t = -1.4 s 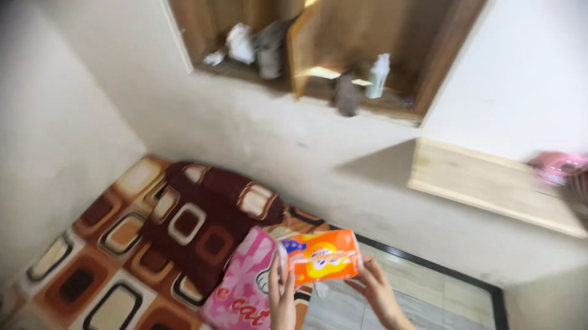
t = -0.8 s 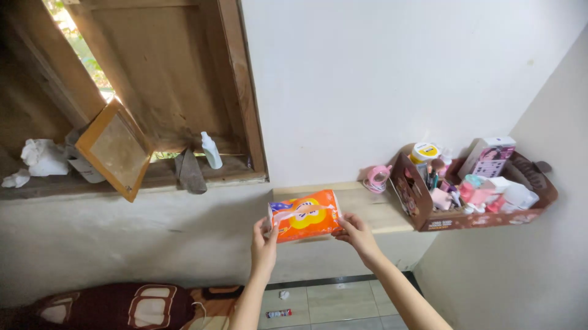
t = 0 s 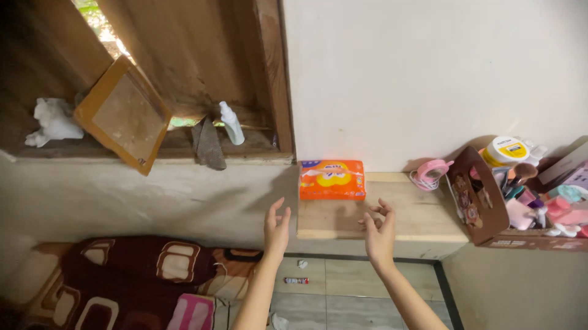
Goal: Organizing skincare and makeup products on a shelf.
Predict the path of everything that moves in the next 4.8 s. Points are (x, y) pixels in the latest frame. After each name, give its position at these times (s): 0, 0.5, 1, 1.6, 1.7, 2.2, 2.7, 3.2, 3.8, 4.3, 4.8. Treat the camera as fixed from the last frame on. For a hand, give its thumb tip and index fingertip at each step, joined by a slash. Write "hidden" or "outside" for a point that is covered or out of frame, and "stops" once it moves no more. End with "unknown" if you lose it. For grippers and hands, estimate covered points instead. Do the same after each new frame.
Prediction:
small white holder with gold decoration: hidden outside outside outside outside outside outside outside outside (419, 211) (404, 190)
left hand: (289, 210)/(283, 199) outside outside outside outside outside outside outside (407, 322)/(405, 301) (398, 233)/(387, 209) (403, 241)/(396, 234)
right hand: (367, 215)/(380, 201) outside/(309, 320) outside outside outside outside outside outside outside (429, 207)/(430, 206) (405, 186)/(404, 174)

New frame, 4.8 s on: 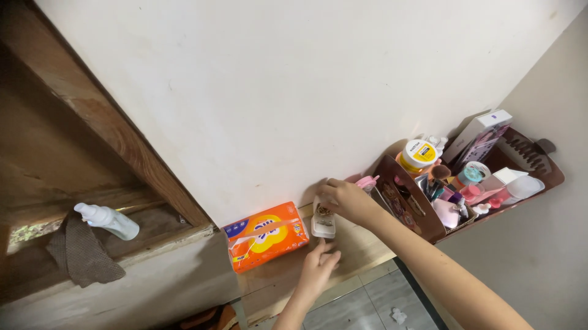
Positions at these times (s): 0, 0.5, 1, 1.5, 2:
left hand: (338, 253)/(331, 243) (327, 246)/(334, 246) (319, 251)/(320, 242) (327, 278)/(321, 260) outside
right hand: (325, 204)/(320, 192) (333, 215)/(334, 200) (325, 215)/(325, 205) (351, 267)/(345, 249) outside

